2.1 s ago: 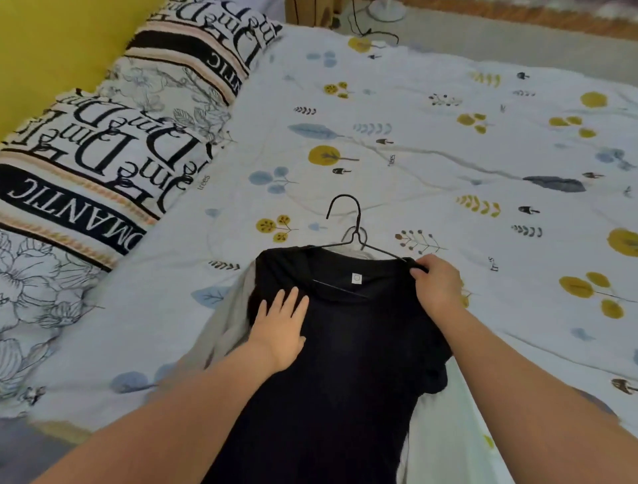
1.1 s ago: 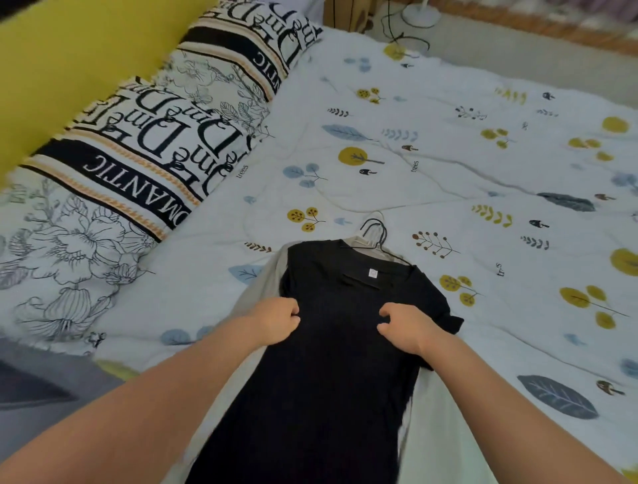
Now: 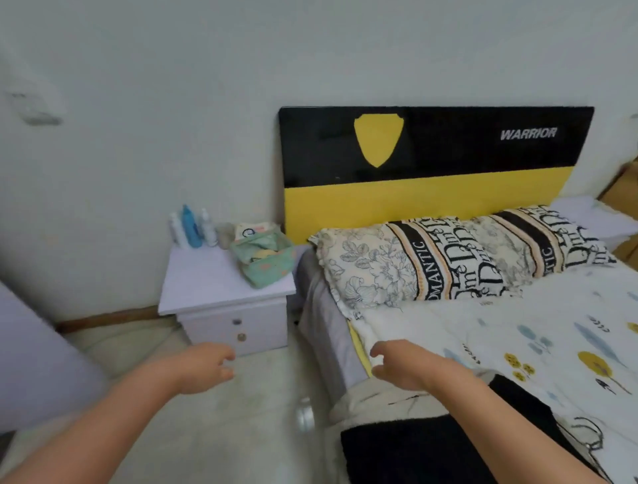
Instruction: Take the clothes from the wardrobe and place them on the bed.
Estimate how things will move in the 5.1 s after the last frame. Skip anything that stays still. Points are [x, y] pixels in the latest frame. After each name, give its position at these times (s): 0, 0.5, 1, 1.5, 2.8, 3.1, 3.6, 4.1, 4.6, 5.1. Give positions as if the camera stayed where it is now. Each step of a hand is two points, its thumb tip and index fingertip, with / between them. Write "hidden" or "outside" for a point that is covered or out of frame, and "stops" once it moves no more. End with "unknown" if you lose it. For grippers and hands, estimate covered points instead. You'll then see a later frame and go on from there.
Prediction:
black leather jacket on blue hanger: hidden hidden hidden hidden hidden hidden outside outside outside [73, 434]
left hand: [237, 364]/[238, 349] outside outside outside unknown
right hand: [371, 362]/[368, 345] [155, 411]/[158, 383] outside outside unknown

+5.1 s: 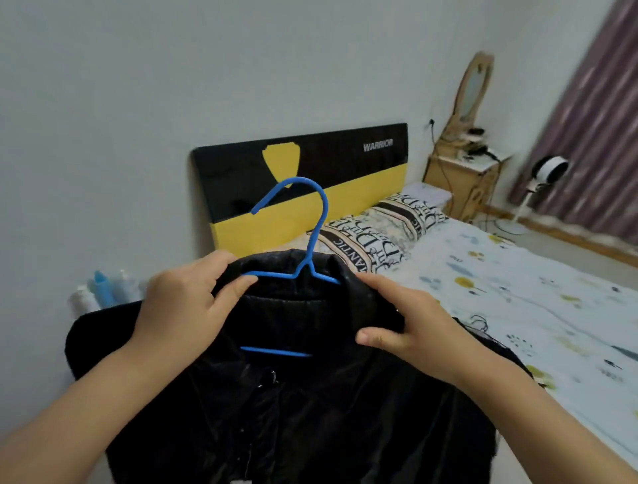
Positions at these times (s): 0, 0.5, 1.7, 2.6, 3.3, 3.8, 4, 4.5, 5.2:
black leather jacket on blue hanger: [284, 409] [495, 327] [467, 352] [448, 389] [442, 384] [442, 384] [442, 384] [442, 384] hidden
left hand: [253, 275]/[236, 274] [498, 203]/[486, 204] [458, 322]/[456, 304] [454, 339]/[450, 333] [408, 311]/[404, 309] [357, 314]/[348, 305] [340, 346]/[327, 335] outside/[164, 470] unknown
right hand: [347, 333]/[343, 271] [594, 267]/[608, 260] [519, 309]/[530, 320] [491, 354]/[494, 351] [473, 331]/[472, 327] [451, 340]/[447, 333] [437, 355]/[431, 349] [309, 368]/[303, 363] outside

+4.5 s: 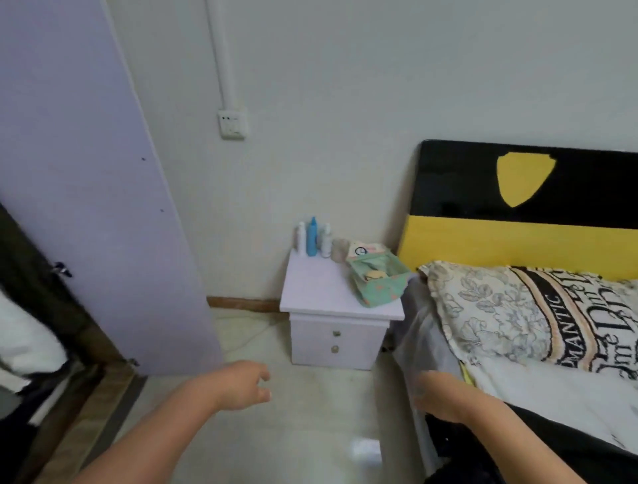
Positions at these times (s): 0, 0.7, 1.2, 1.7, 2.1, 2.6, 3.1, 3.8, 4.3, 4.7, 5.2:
olive green shirt on blue hanger: hidden outside outside outside outside outside outside [29, 274] [130, 281] [246, 316] [464, 462]
left hand: [273, 388]/[271, 369] outside outside outside outside outside outside outside [54, 195]/[49, 192] [212, 212]/[211, 208] [455, 288]/[457, 278]
right hand: [413, 392]/[411, 383] [120, 337]/[123, 327] outside outside outside outside outside [2, 164]/[4, 167] [161, 208]/[171, 213] [301, 248]/[303, 261] outside

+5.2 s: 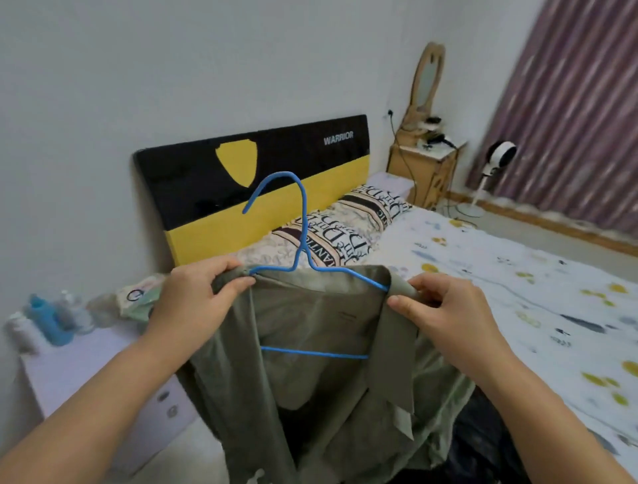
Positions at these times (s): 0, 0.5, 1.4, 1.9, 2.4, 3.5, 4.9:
olive green shirt on blue hanger: [324, 394] [423, 325] [437, 330] [414, 347] [416, 355] [398, 341] hidden
left hand: [248, 279]/[245, 270] [397, 208]/[393, 205] [426, 277]/[423, 254] [413, 324]/[409, 308] [410, 326]/[406, 314] [312, 312]/[305, 311] unknown
right hand: [385, 297]/[393, 306] [522, 251]/[531, 259] [483, 288]/[485, 290] [462, 314]/[466, 315] [443, 339]/[451, 333] [391, 327]/[388, 321] outside

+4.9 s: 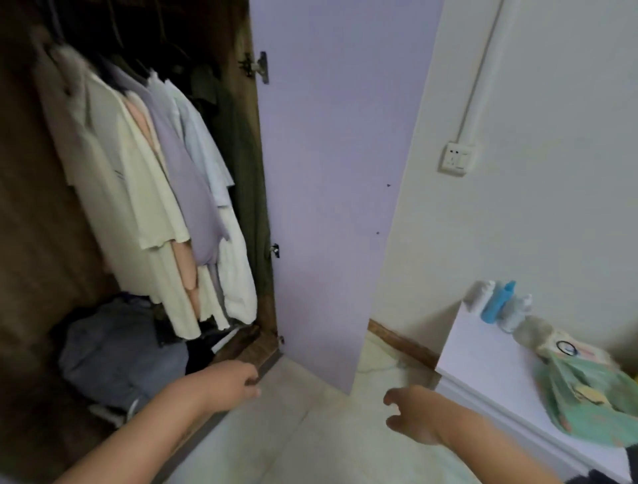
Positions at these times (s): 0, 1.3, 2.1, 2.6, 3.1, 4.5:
cream polo shirt on black hanger: [125, 195] [88, 151] [52, 130] [173, 176] [290, 208] outside
left hand: [265, 384]/[259, 374] [63, 185]/[66, 179] [6, 88]/[23, 82] [91, 99]/[90, 87] [238, 143]/[233, 155] outside
right hand: [383, 411]/[379, 390] [91, 101]/[84, 96] [81, 92]/[48, 62] [231, 142]/[201, 129] [346, 160]/[357, 171] unknown

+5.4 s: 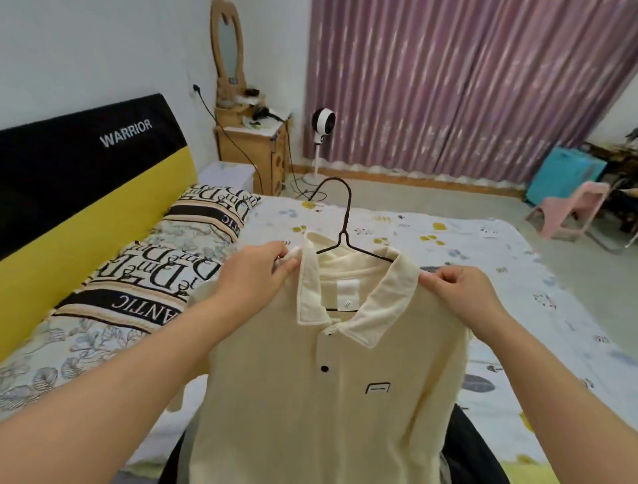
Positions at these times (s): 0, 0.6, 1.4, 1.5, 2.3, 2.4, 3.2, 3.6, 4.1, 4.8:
cream polo shirt on black hanger: [324, 384] [325, 343] [316, 373] [316, 372] [303, 417] [303, 417] [303, 417] hidden hidden hidden
left hand: [295, 252]/[282, 260] [296, 314]/[287, 290] [304, 344]/[293, 327] [301, 341]/[292, 328] [250, 393]/[248, 388] [222, 416]/[218, 417] outside unknown
right hand: [416, 273]/[437, 298] [356, 281]/[371, 286] [327, 342]/[332, 325] [333, 339]/[334, 323] [328, 389]/[325, 377] [322, 402]/[318, 389] outside unknown

